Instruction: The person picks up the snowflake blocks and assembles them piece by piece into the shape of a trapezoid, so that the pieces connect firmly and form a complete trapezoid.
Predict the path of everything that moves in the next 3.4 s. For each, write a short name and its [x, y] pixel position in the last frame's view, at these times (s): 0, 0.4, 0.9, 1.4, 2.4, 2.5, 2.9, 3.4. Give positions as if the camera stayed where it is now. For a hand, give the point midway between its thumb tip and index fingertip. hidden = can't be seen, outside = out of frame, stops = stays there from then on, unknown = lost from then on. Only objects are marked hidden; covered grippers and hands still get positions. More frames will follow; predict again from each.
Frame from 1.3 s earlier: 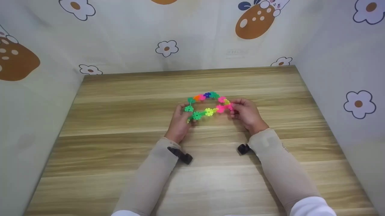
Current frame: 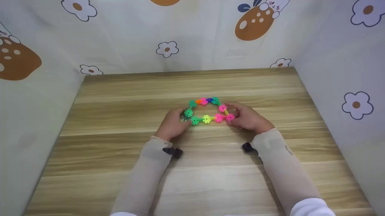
left hand: [187, 116] [186, 122] stops
right hand: [223, 115] [224, 120] [224, 121] stops

